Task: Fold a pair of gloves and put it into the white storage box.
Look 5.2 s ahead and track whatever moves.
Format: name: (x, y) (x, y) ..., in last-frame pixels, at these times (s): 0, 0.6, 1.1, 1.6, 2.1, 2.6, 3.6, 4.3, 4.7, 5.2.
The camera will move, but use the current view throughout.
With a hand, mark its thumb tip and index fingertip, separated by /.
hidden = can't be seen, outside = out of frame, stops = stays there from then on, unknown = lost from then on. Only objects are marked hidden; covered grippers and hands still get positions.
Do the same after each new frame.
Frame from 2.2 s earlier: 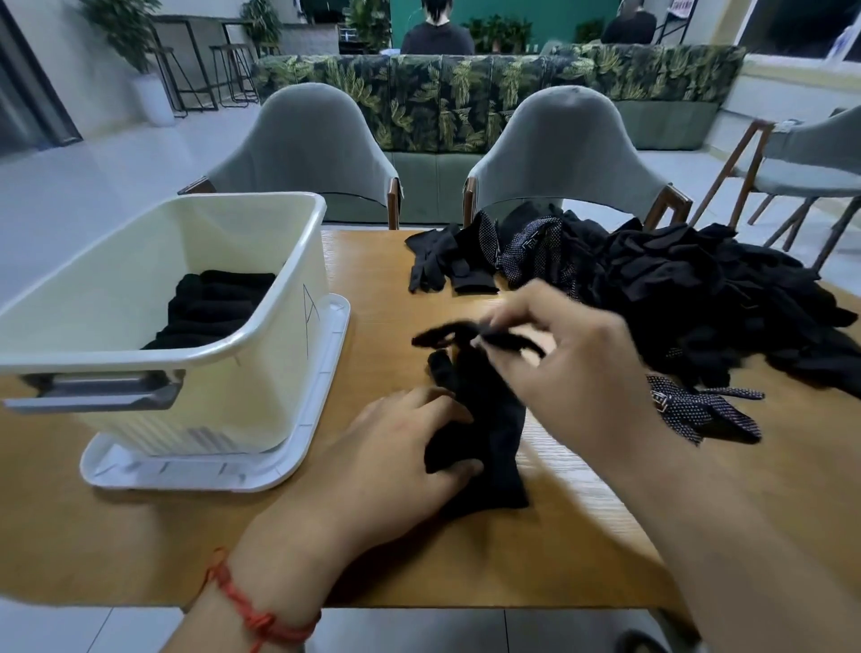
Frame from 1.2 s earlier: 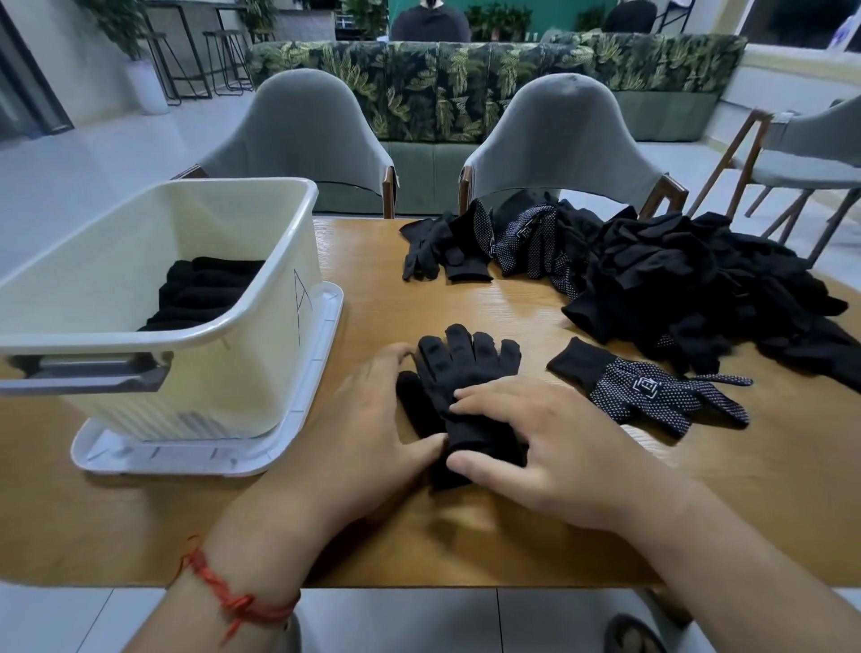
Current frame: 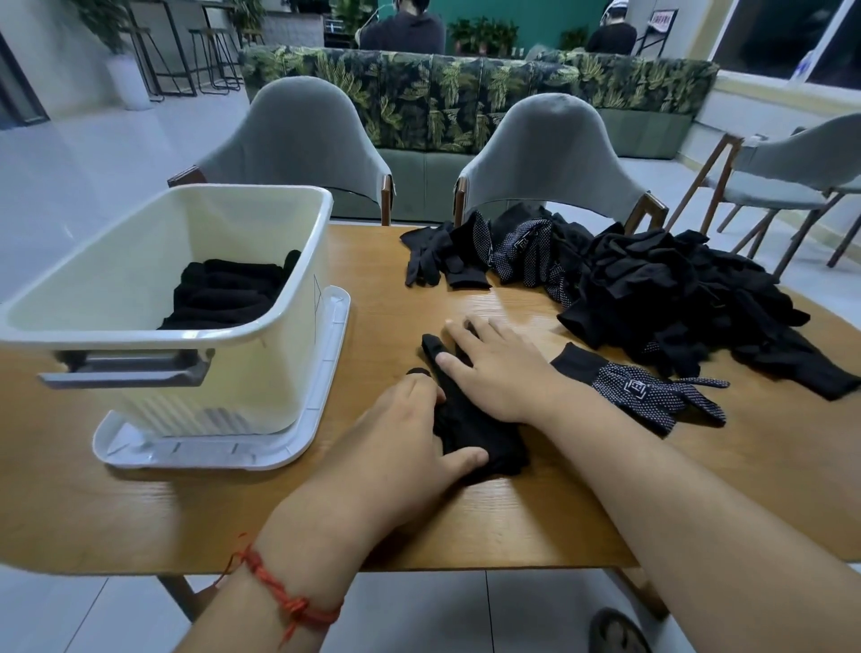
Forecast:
pair of black gloves: (471, 417) (471, 415) (477, 400) (478, 398) (482, 398) (482, 397) (490, 408) (482, 417) (494, 412) (507, 414)
left hand: (485, 443)/(448, 397) (480, 446)/(450, 392) (451, 447)/(442, 395) (463, 454)/(451, 390) (436, 431)/(453, 402) (444, 448)/(478, 400) (484, 416)/(469, 365) (431, 407)/(471, 395) (475, 423)/(478, 415) (482, 368)/(478, 361)
right hand: (440, 352)/(446, 317) (432, 329)/(430, 302) (496, 462)/(487, 446) (487, 442)/(489, 442) (487, 458)/(478, 445) (501, 456)/(499, 445) (500, 424)/(491, 392) (510, 414)/(488, 411) (491, 443)/(488, 412) (518, 403)/(511, 400)

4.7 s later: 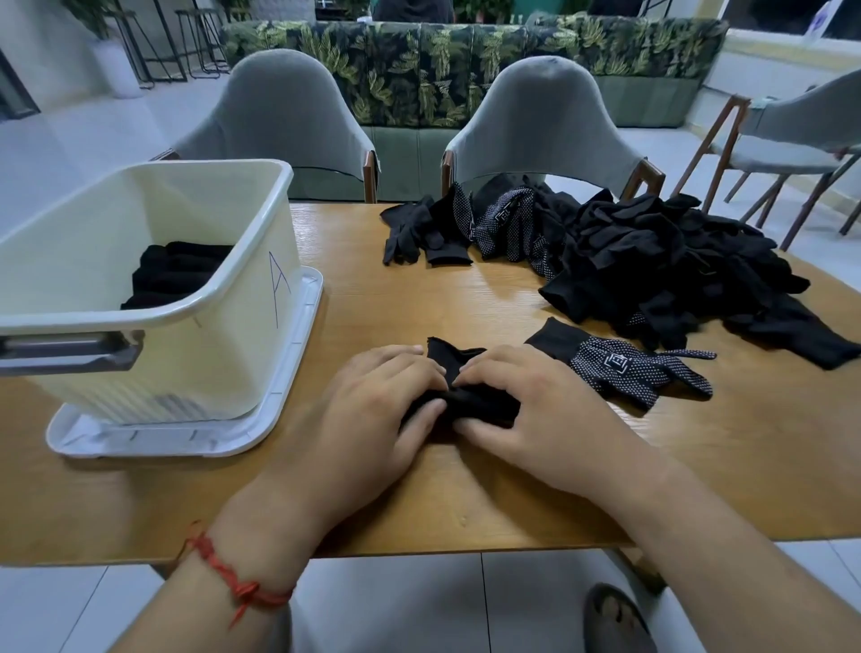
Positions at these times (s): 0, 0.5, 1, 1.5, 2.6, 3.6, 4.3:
pair of black gloves: (461, 390) (466, 392) (468, 392) (459, 389) (450, 389) (165, 262) (144, 286)
left hand: (439, 402)/(444, 394) (434, 343)/(435, 337) (414, 352)/(437, 362) (425, 367)/(444, 356) (378, 408)/(454, 375) (11, 237)/outside outside
right hand: (459, 423)/(457, 391) (480, 380)/(475, 377) (479, 378)/(474, 371) (476, 384)/(468, 359) (479, 371)/(495, 354) (82, 243)/(69, 204) (86, 315)/(77, 301)

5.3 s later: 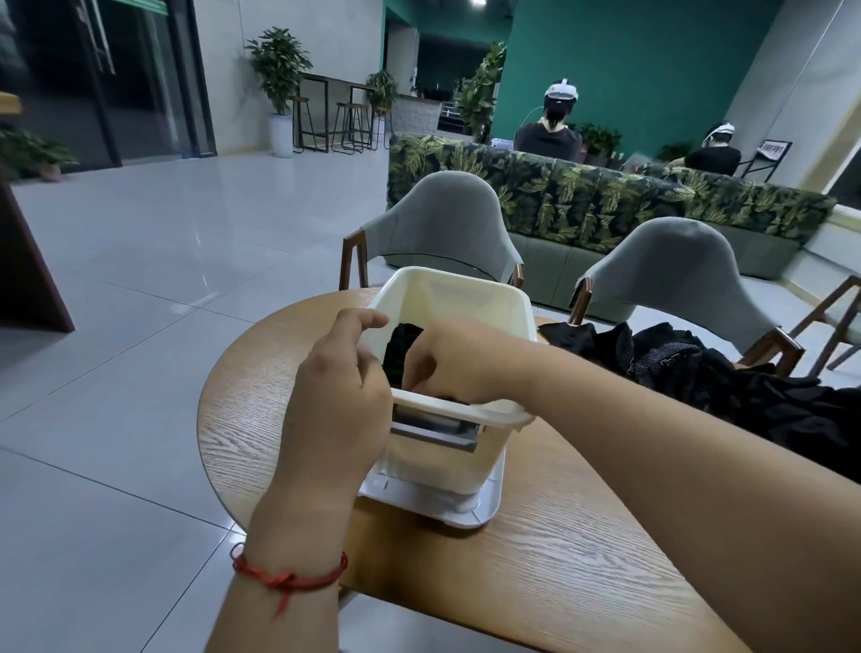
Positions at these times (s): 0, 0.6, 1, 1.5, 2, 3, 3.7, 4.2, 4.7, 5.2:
pair of black gloves: (404, 370) (428, 388) stops
black glove with white grip dots: (610, 361) (610, 361) (610, 361) (614, 366) (642, 424) (662, 443) (661, 460) (671, 463) (675, 525) (694, 527)
black glove with white grip dots: (825, 561) (825, 561) (825, 561) (825, 561) (825, 561) (825, 561) (825, 561) (825, 561) (825, 561) (778, 557)
plain black gloves: (569, 350) (569, 350) (569, 350) (569, 350) (581, 411) (590, 417) (571, 414) (551, 415) stops
left hand: (359, 348)/(386, 317) (574, 393)/(611, 366) (602, 463)/(644, 448) (584, 466)/(615, 455) (593, 488)/(619, 474) (646, 502)/(668, 424) (581, 452)/(585, 388) (636, 446)/(628, 432) (633, 500)/(649, 458) (702, 556)/(692, 499)
right hand: (420, 391)/(409, 394) (668, 364)/(635, 362) (653, 410)/(630, 395) (604, 415)/(609, 395) (631, 484)/(626, 466) (673, 469)/(670, 471) (645, 495)/(640, 487) (707, 475)/(702, 477) (748, 523)/(715, 472) (766, 520)/(767, 526)

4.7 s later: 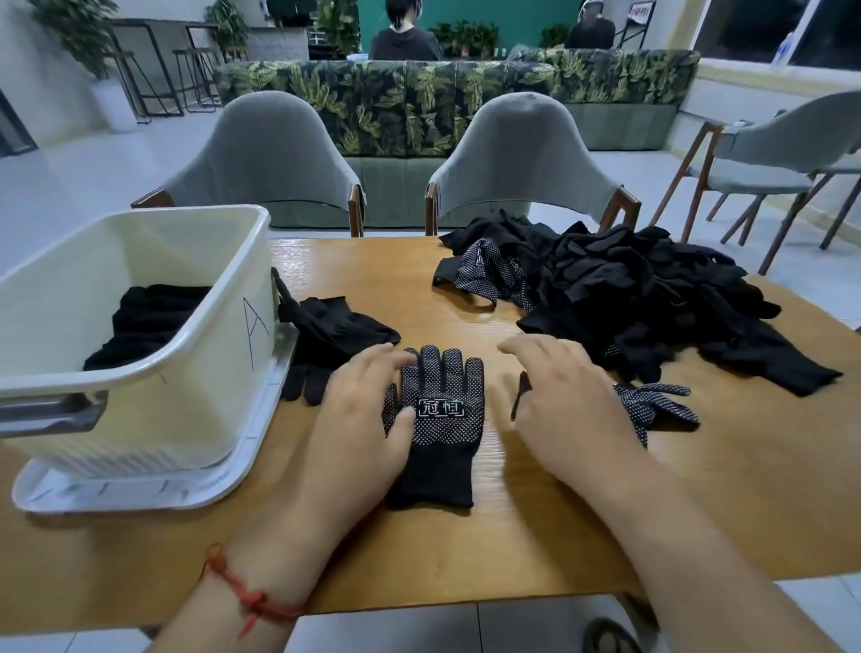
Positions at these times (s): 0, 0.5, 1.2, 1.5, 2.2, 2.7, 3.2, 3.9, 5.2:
black glove with white grip dots: (439, 424) (447, 423) (455, 431) (455, 431) (455, 431) (455, 431) (445, 469) (451, 483) (460, 471)
black glove with white grip dots: (639, 408) (571, 418) (455, 322) (454, 315) (449, 299) (444, 317) (444, 395) (447, 406) (454, 416)
left hand: (407, 410)/(415, 360) (466, 448)/(470, 389) (481, 467)/(487, 400) (481, 469)/(486, 400) (485, 461)/(484, 394) (483, 455)/(482, 391) (433, 462)/(423, 433) (442, 455)/(393, 365) (419, 471)/(426, 458)
right hand: (528, 395)/(499, 352) (542, 387)/(545, 393) (470, 304)/(483, 296) (462, 270)/(475, 258) (449, 256)/(458, 245) (448, 302)/(458, 293) (466, 447)/(435, 417) (485, 457)/(454, 439) (504, 460)/(475, 442)

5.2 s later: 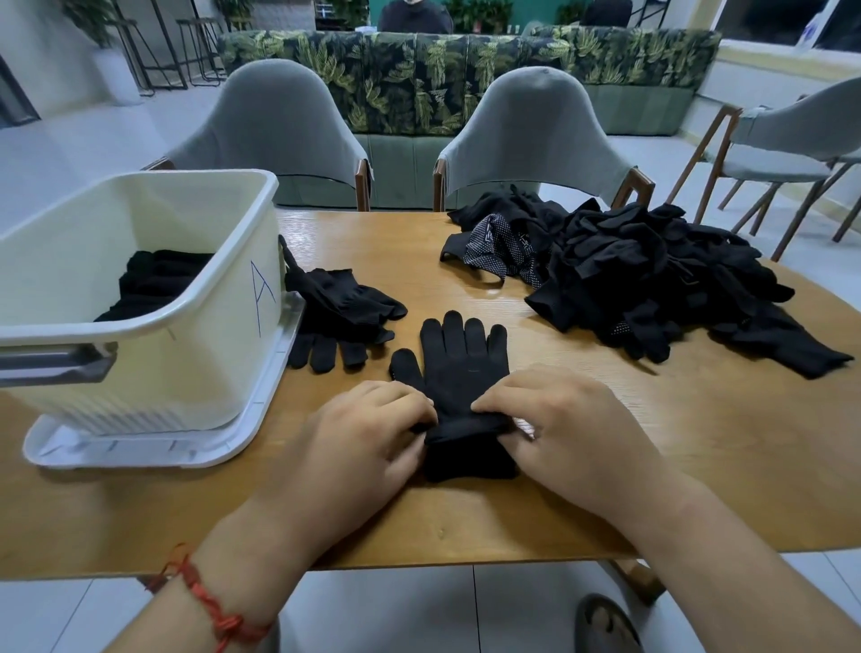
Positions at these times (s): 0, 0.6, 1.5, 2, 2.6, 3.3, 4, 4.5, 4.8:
black glove with white grip dots: (465, 438) (463, 413) (463, 420) (457, 403) (457, 407) (464, 407) (468, 419) stops
black glove with white grip dots: (460, 388) (460, 397) (464, 412) (457, 392) (457, 395) (465, 393) (468, 412) stops
left hand: (424, 438)/(431, 426) (415, 428)/(421, 424) (455, 428)/(424, 349) (475, 466)/(458, 433) (455, 472)/(451, 457) (460, 431)/(456, 443) (446, 441)/(448, 374) (449, 411)/(425, 340) (453, 399)/(426, 351)
right hand: (509, 431)/(480, 412) (496, 401)/(482, 420) (428, 374)/(421, 329) (506, 375)/(483, 364) (512, 421)/(496, 418) (493, 438)/(471, 417) (482, 432)/(463, 408) (481, 389)/(493, 367) (481, 394)/(497, 354)

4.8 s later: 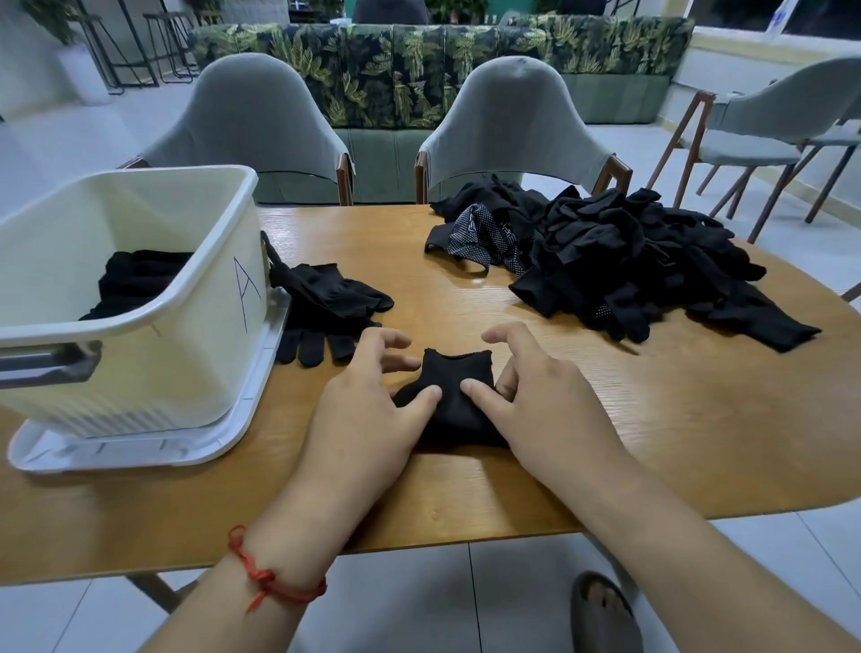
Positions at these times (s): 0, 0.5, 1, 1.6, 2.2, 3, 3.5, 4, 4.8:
black glove with white grip dots: (455, 404) (453, 405) (467, 403) (470, 406) (457, 395) (458, 391) (450, 376) (455, 381) (345, 273)
black glove with white grip dots: (455, 399) (453, 400) (467, 398) (470, 399) (458, 387) (458, 383) (450, 368) (455, 374) (345, 267)
left hand: (441, 386)/(413, 340) (416, 393)/(422, 361) (453, 428)/(455, 407) (439, 356)/(435, 336) (429, 372)/(438, 353) (412, 365)/(433, 349) (417, 375)/(424, 346) (395, 393)/(433, 377) (297, 290)/(278, 274)
right hand: (468, 379)/(483, 340) (482, 378)/(465, 368) (486, 380)/(467, 376) (477, 371)/(474, 369) (475, 388)/(462, 357) (476, 388)/(460, 355) (491, 372)/(466, 338) (520, 351)/(485, 357) (394, 267)/(397, 221)

